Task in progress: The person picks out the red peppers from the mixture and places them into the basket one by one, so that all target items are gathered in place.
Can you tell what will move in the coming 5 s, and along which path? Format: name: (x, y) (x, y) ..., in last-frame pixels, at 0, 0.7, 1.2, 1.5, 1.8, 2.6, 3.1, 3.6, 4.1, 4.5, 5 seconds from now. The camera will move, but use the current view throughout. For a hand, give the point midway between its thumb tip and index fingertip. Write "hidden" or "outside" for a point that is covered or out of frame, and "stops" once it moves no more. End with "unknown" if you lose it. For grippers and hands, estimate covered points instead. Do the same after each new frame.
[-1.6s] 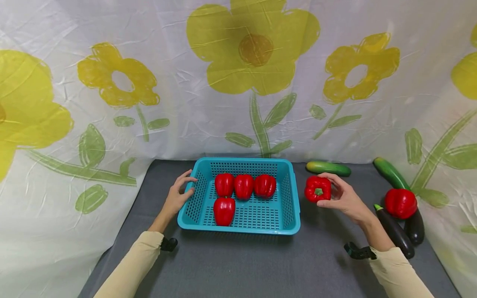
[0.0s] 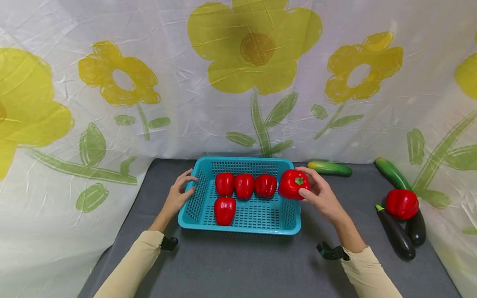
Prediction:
red bell pepper: (294, 185) (281, 185) (269, 187) (264, 188) (260, 192) (252, 200) (247, 206) (247, 209) stops
right hand: (288, 180) (274, 184) (263, 183) (261, 182) (256, 185) (246, 191) (241, 197) (241, 200) stops

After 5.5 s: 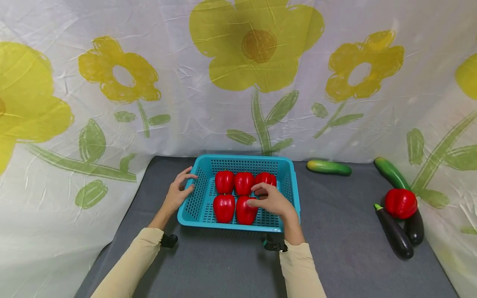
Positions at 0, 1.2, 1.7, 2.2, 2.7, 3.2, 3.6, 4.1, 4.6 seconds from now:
right hand: (243, 195) (265, 190) (279, 192) (294, 196) (303, 203) (329, 199) (357, 198) (384, 196) (393, 189)

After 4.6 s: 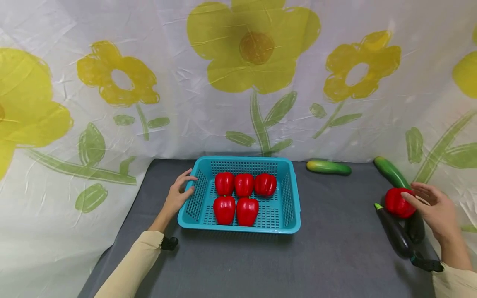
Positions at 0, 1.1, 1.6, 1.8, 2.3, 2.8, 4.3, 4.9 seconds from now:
red bell pepper: (401, 203) (400, 203) (397, 199) (396, 197) (393, 194) (376, 189) (327, 187) (318, 187)

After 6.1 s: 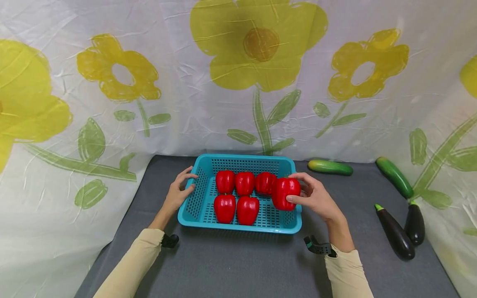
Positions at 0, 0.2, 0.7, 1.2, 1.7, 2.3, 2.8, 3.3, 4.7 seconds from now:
red bell pepper: (286, 194) (282, 195) (271, 201) (267, 205) (268, 207) (269, 207) (269, 210) (270, 211) (270, 214)
right hand: (279, 187) (275, 188) (265, 193) (259, 197) (258, 199) (258, 199) (258, 201) (257, 202) (259, 197)

